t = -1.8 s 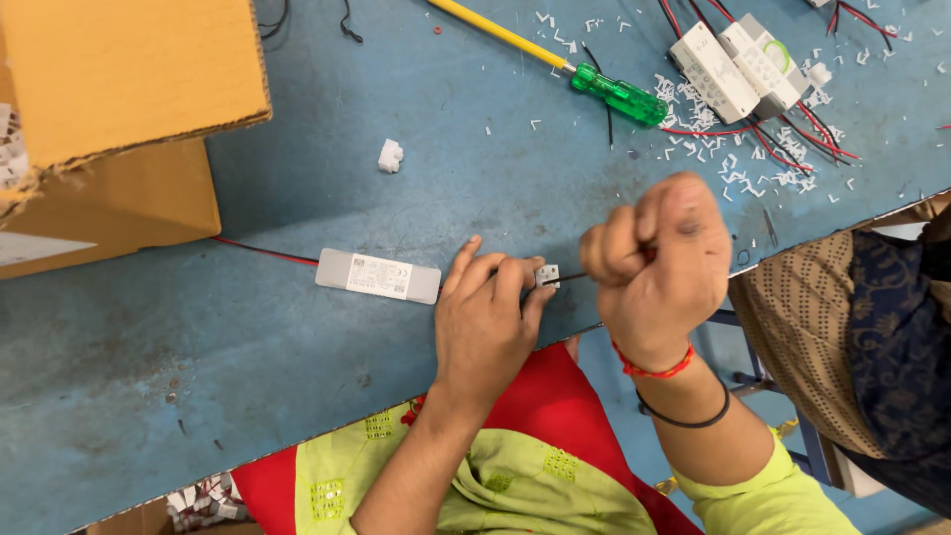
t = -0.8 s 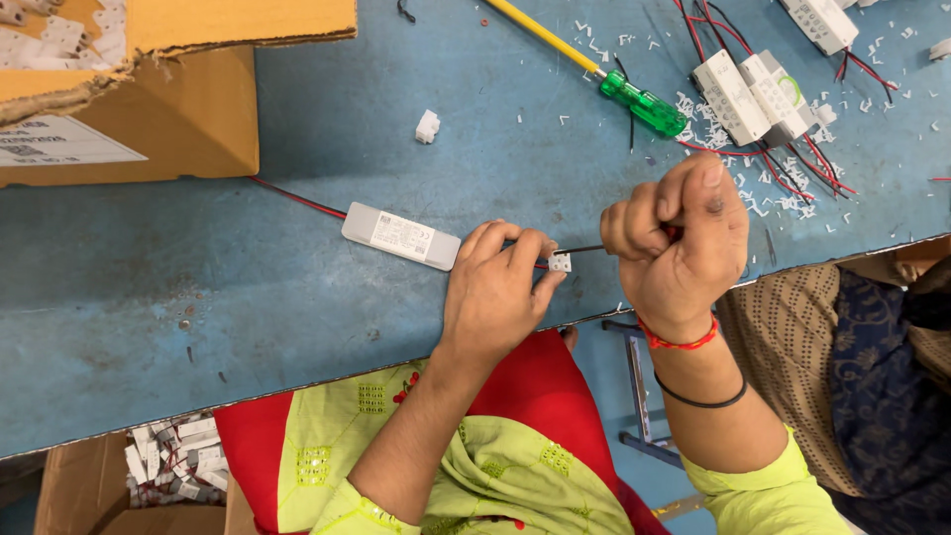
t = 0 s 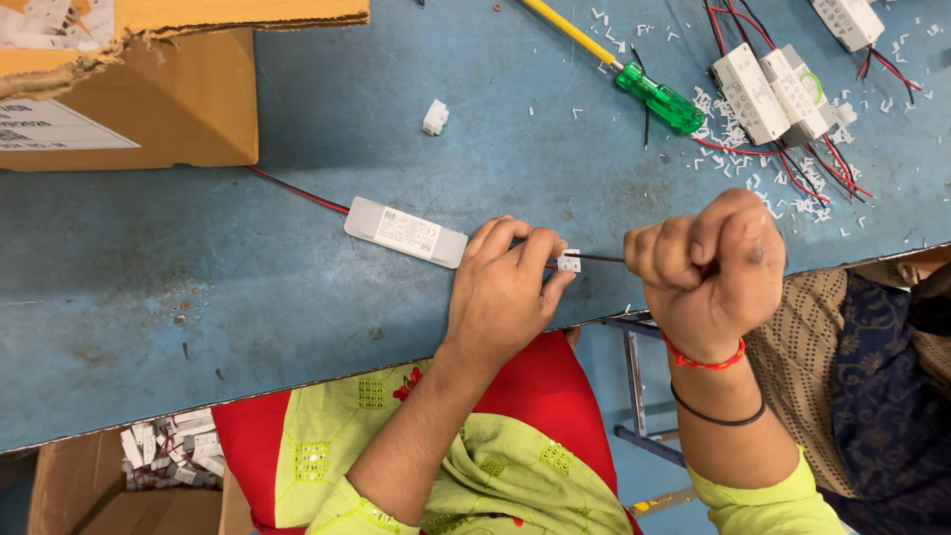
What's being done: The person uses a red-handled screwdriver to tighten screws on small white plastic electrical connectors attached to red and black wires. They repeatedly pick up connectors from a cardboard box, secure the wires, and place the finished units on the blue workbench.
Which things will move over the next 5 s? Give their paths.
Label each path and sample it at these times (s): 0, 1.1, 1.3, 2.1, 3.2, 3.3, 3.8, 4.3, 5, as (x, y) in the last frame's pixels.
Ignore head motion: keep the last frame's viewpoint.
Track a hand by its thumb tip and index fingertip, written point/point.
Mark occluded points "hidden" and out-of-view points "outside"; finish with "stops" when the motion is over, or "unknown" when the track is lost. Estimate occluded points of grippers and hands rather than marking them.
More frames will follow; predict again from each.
red-handled screwdriver: (632, 260) (611, 241) (631, 278) (643, 245) (634, 278) (634, 280) (665, 272) stops
grey LED driver with red and black wires: (407, 233) (407, 233) (407, 233) (407, 233) (413, 230) (416, 229) (422, 249) (373, 278) (371, 250)
white connector on wires: (569, 260) (577, 269) (578, 268) (583, 263) (601, 278) (602, 281) (564, 386) (423, 366) (142, 326)
left hand: (569, 273)/(556, 251) (566, 263)/(561, 256) (561, 270)/(560, 263) (566, 276)/(557, 246) (554, 270)/(548, 258) (557, 273)/(552, 255) (492, 287)/(469, 289) (348, 320)/(356, 260) (448, 246)/(449, 229)
right hand: (765, 223)/(709, 257) (622, 197)/(600, 227) (612, 319)/(575, 318) (734, 172)/(681, 200) (577, 288)/(579, 255) (578, 294)/(583, 256) (620, 255)/(633, 240) (618, 253)/(631, 242) (617, 243)/(629, 241)

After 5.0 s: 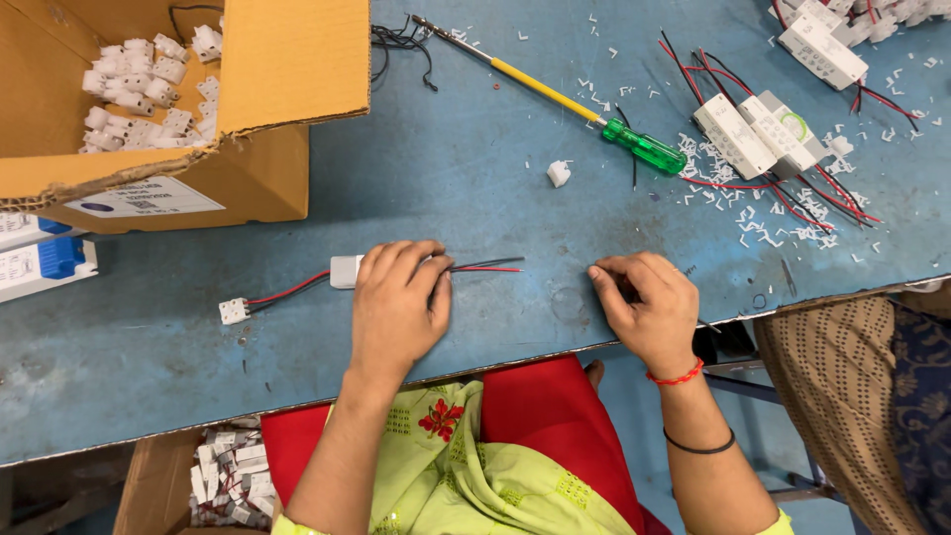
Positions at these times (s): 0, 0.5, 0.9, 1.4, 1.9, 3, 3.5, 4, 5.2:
red-handled screwdriver: (632, 288) (572, 266) (574, 270) (569, 289) (584, 284) (662, 266) (678, 250) (656, 259) (616, 268)
small white connector: (559, 174) (559, 174) (559, 174) (559, 174) (559, 174) (552, 256) (566, 278) (570, 291) (573, 289)
left hand: (446, 273)/(446, 259) (445, 270)/(437, 255) (444, 269)/(438, 250) (448, 253)/(432, 231) (463, 243)/(442, 211) (535, 266)/(549, 229) (567, 308)/(556, 256) (563, 308)/(558, 285) (568, 302)/(562, 277)
right hand: (592, 268)/(602, 265) (514, 262)/(522, 255) (512, 263)/(517, 254) (516, 276)/(521, 272) (574, 293)/(581, 267) (659, 276)/(665, 256) (673, 264)/(699, 227) (638, 267)/(709, 211) (605, 268)/(614, 243)

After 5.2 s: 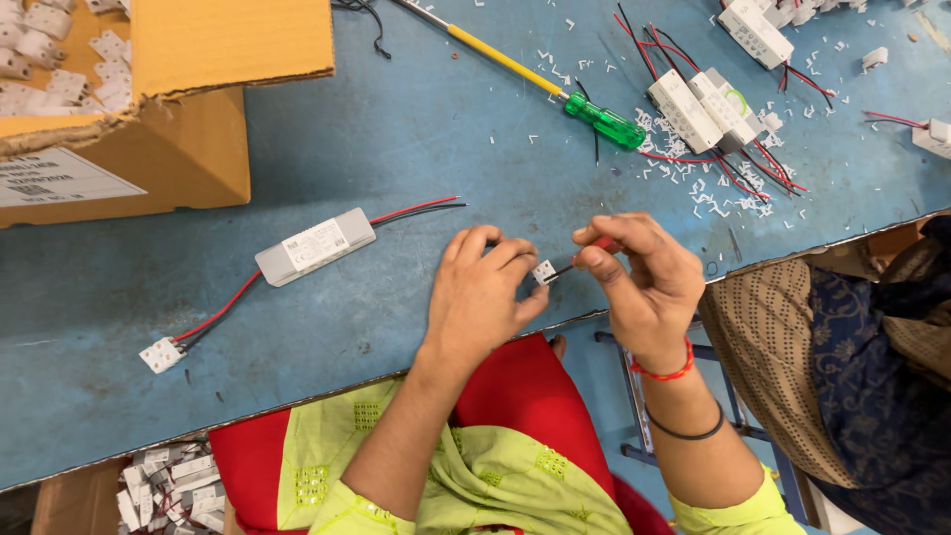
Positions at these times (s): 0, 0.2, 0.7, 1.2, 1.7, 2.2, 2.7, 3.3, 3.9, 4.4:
red-handled screwdriver: (597, 250) (597, 260) (591, 264) (609, 248) (615, 252) (601, 262) (580, 280) (612, 253) (618, 257) (592, 256)
right hand: (585, 250)/(595, 224) (616, 249)/(608, 243) (658, 248)/(620, 282) (606, 197)/(623, 197) (578, 254)/(618, 231) (594, 263)/(596, 235) (625, 241)/(590, 266) (603, 248)/(606, 230) (602, 252)/(631, 230) (608, 257)/(623, 235)

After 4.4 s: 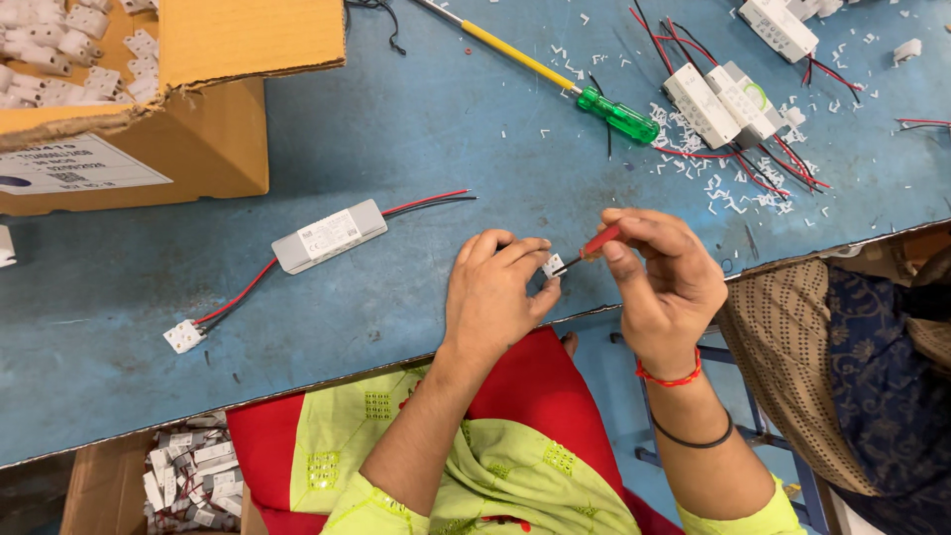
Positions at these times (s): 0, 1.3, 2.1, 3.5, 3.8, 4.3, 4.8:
right hand: (611, 247)/(625, 224) (619, 250)/(624, 225) (613, 245)/(629, 219) (625, 238)/(651, 210) (615, 239)/(635, 216) stops

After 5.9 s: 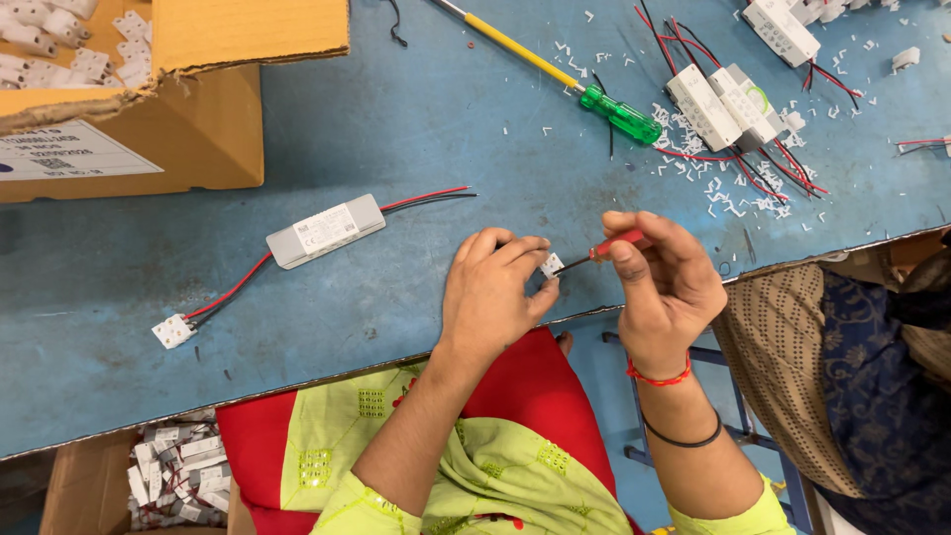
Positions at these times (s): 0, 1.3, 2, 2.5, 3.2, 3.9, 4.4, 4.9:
red-handled screwdriver: (605, 248) (606, 256) (605, 248) (595, 256) (635, 234) (596, 274) hidden hidden
small white connector: (551, 265) (550, 264) (549, 264) (551, 264) (550, 264) (556, 270) (568, 273) (568, 273)
open cardboard box of connectors: (119, 86) (119, 86) (119, 86) (119, 86) (119, 86) (119, 86) outside (15, 55)
left hand: (551, 281)/(544, 255) (551, 281)/(545, 252) (548, 279)/(545, 254) (550, 279)/(545, 255) (547, 280)/(544, 252) (130, 92)/(114, 34) (163, 184)/(74, 152) (259, 252)/(116, 227)
right hand: (617, 249)/(644, 218) (615, 243)/(633, 227) (616, 241)/(633, 214) (628, 258)/(612, 227) (702, 182)/(655, 209) (538, 277)/(549, 255) (565, 204)/(565, 170) (145, 146)/(58, 85)

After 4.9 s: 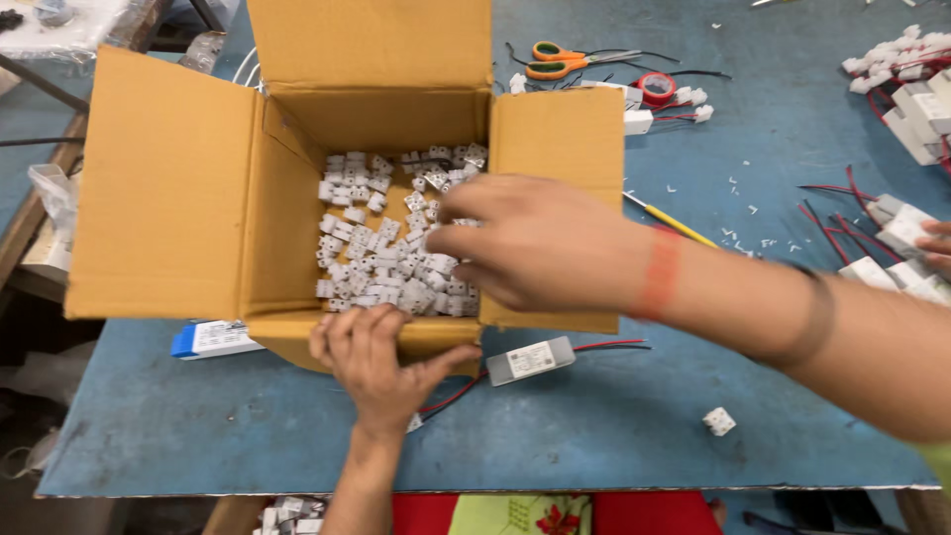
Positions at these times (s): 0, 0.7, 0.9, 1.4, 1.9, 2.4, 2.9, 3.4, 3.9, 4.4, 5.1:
open cardboard box of connectors: (374, 208) (398, 204) (405, 210) (407, 199) (405, 210) (393, 202) (394, 224) (394, 224) (394, 224) (394, 224) hidden
small white connector: hidden hidden hidden hidden hidden (425, 426) (425, 426) (407, 452) (597, 391) outside hidden
handful of white connectors: hidden hidden hidden hidden hidden hidden hidden (411, 210) (533, 126) outside outside
left hand: (478, 348)/(400, 317) (474, 328)/(410, 306) (476, 325)/(411, 302) (477, 326)/(414, 305) (476, 330)/(414, 312) (471, 306)/(403, 282) (375, 512)/(348, 502) (425, 466)/(412, 453) (577, 414)/(563, 389) outside outside
right hand: (467, 281)/(441, 246) (434, 291)/(400, 233) (434, 298)/(400, 238) (433, 293)/(397, 237) (424, 311)/(405, 260) (428, 295)/(405, 266) (434, 269)/(412, 238) (421, 243)/(411, 217) (536, 101)/(537, 94) outside outside

